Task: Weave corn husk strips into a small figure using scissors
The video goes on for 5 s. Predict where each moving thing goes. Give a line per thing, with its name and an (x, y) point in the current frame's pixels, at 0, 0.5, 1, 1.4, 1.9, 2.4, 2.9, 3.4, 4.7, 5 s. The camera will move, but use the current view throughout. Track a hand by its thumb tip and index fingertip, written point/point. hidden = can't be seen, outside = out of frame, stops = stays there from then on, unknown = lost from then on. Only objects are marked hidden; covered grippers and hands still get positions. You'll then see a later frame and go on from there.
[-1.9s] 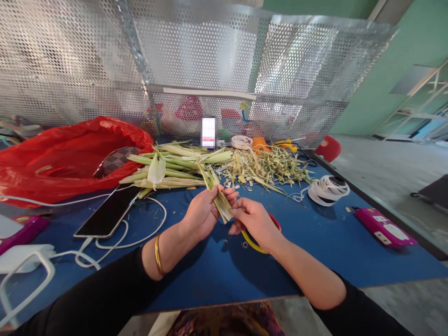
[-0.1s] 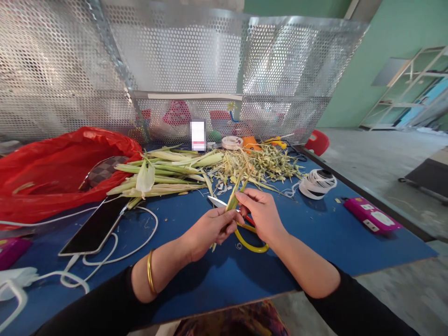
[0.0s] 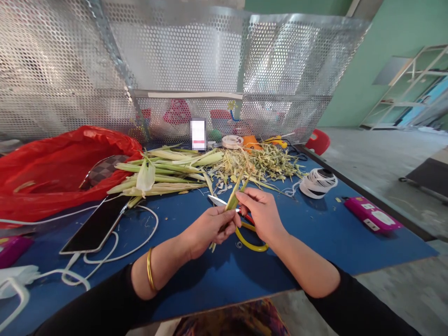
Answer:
bunch of green corn husk strips: (229, 209) (204, 193) (206, 192) (205, 193) (206, 194) (200, 192) (206, 196) (205, 201) (201, 193) (200, 196)
single pale corn husk strip: hidden hidden hidden hidden hidden hidden (260, 184) (251, 189) (206, 194) (204, 195)
left hand: (239, 211)/(239, 225) (208, 187)/(212, 191) (210, 187)/(214, 193) (209, 187)/(212, 192) (210, 189)/(211, 193) (208, 188)/(206, 192) (214, 193)/(213, 199) (212, 195)/(215, 199) (206, 186)/(210, 191) (202, 188)/(205, 190)
right hand: (237, 192)/(241, 207) (217, 217)/(224, 218) (221, 217)/(222, 222) (225, 209)/(226, 219) (226, 212)/(231, 223) (263, 184)/(262, 185) (263, 183)/(263, 186) (264, 176)/(254, 177) (210, 216)/(215, 222) (212, 214)/(216, 219)

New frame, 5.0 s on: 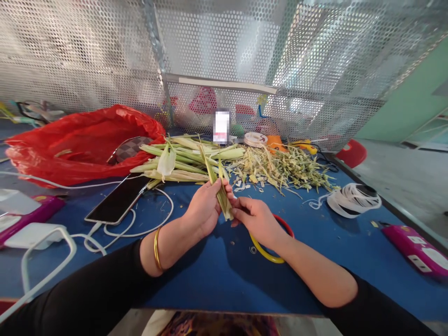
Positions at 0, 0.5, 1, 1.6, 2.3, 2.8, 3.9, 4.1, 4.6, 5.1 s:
bunch of green corn husk strips: (220, 189) (219, 187) (225, 184) (249, 200) (246, 208) (247, 212) (229, 218) (230, 221) (236, 239) (231, 229)
spool of white thread: (354, 201) (354, 201) (354, 201) (354, 201) (354, 201) (354, 201) (354, 201) (354, 201) (354, 201) (337, 190)
length of thin white thread: hidden hidden hidden hidden hidden hidden (304, 192) (297, 190) (292, 220) (284, 205)
left hand: (223, 181)/(226, 184) (224, 176)/(224, 183) (236, 178)/(233, 194) (251, 196)/(246, 216) (273, 185)/(267, 193) (277, 189)/(272, 194) (259, 187)/(259, 191) (263, 194)/(261, 200) (277, 219)/(273, 225) (260, 205)/(260, 209)
right hand: (230, 210)/(233, 216) (224, 212)/(228, 223) (245, 190)/(238, 187) (264, 177)/(264, 187) (272, 176)/(270, 182) (270, 177)/(274, 188) (308, 188)/(305, 188) (301, 206)/(295, 208) (272, 237)/(265, 235) (316, 192)/(342, 187)

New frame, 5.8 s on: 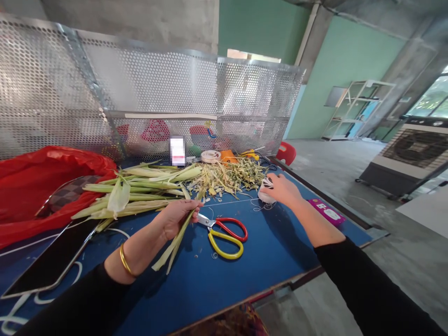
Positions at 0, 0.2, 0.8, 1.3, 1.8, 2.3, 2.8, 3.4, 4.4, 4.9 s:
bunch of green corn husk strips: (179, 235) (178, 232) (175, 228) (173, 229) (175, 229) (172, 230) (156, 242) (166, 239) (174, 229) (170, 224)
scissors with red and yellow handles: (221, 231) (221, 231) (221, 231) (230, 239) (268, 232) (255, 216) (242, 229) (231, 224) stops
spool of white thread: (267, 190) (271, 188) (277, 187) stops
length of thin white thread: (224, 202) (224, 201) (218, 199) (212, 199) (213, 201) (203, 214) (193, 216) (199, 213) (204, 211) (190, 220)
left hand: (200, 205)/(202, 206) (198, 204)/(200, 205) (193, 200)/(194, 200) (192, 200)/(194, 201) (193, 201)/(193, 200) (192, 200)/(192, 201) (187, 207)/(186, 211) (194, 206)/(194, 210) (195, 210)/(194, 217) (191, 209)/(195, 216)
right hand: (263, 189)/(267, 177) (268, 190)/(266, 176) (271, 188)/(269, 174) (238, 249)/(224, 217) (269, 228)/(260, 227) (247, 214)/(247, 213) (227, 220)/(224, 216) (202, 202)/(205, 212) (206, 207)/(210, 213) (195, 225)/(196, 234)

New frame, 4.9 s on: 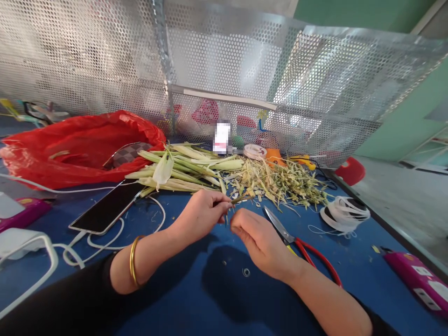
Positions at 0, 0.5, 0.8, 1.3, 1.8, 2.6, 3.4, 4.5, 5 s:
bunch of green corn husk strips: (206, 213) (204, 222) (221, 228) (205, 213) (201, 217) (204, 216) (204, 214) (206, 241) (208, 265)
length of thin white thread: (230, 218) (239, 227) (246, 226) (229, 214) (234, 223) (232, 217) (233, 213) (235, 216) (230, 224)
left hand: (231, 205)/(233, 214) (231, 224)/(233, 232) (238, 235)/(245, 243) (231, 202)/(234, 206) (233, 215)/(234, 222) (231, 208)/(235, 214) (232, 200)/(233, 205) (228, 216)/(231, 225) (226, 229)/(229, 233)
right hand: (237, 228)/(237, 240) (244, 224)/(249, 238) (249, 209)/(254, 221) (241, 216)/(238, 225) (241, 223)/(241, 236) (240, 221)/(236, 231) (238, 218)/(239, 227) (241, 214)/(237, 221) (238, 221)/(236, 227)

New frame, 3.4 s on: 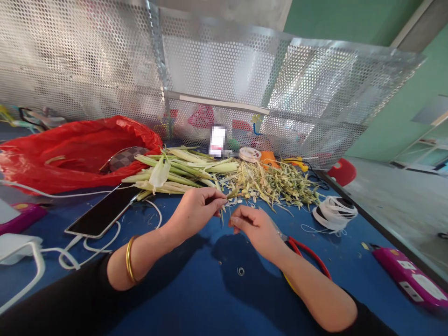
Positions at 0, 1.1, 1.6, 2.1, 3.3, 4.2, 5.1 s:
bunch of green corn husk strips: (199, 215) (201, 241) (204, 265) (205, 268) (204, 258) stops
length of thin white thread: (227, 214) (230, 217) (225, 225) (223, 227) (225, 222) (229, 221) (229, 224)
left hand: (226, 201)/(227, 206) (223, 217)/(226, 225) (221, 230)/(224, 233) (215, 229)/(218, 233) (231, 216)/(222, 225) (228, 230)/(226, 229) (230, 222)/(226, 222)
right hand: (233, 218)/(233, 227) (235, 215)/(231, 221) (232, 221)/(231, 227) (232, 228)/(228, 236) (234, 232)/(232, 240) (237, 219)/(231, 218) (233, 221)/(231, 226)

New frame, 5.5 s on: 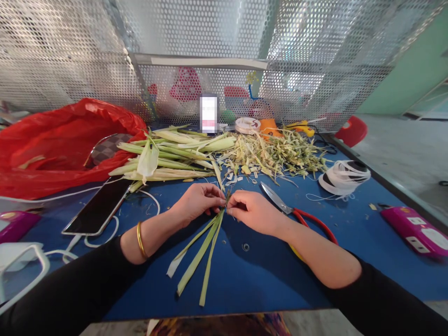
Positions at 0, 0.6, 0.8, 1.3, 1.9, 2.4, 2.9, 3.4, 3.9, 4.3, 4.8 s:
bunch of green corn husk strips: (209, 238) (207, 239) (205, 239) (204, 238) (205, 239) (197, 238) (201, 236) (198, 238) (202, 241) (203, 248) (202, 240)
left hand: (227, 203)/(224, 201) (223, 205)/(225, 207) (221, 203)/(225, 206) (224, 202)/(226, 205) (221, 197)/(220, 202) (213, 194)/(213, 200) (223, 189)/(220, 196) (222, 194)/(219, 200) (227, 201)/(224, 206) (228, 211)/(228, 217) (231, 204)/(222, 214)
right hand: (231, 207)/(231, 210) (232, 202)/(226, 200) (232, 202)/(226, 201) (231, 205)/(226, 206) (234, 203)/(235, 206) (228, 215)/(233, 222) (226, 214)/(232, 219) (229, 215)/(236, 219) (229, 200)/(233, 207) (229, 193)/(231, 200) (223, 203)/(223, 200)

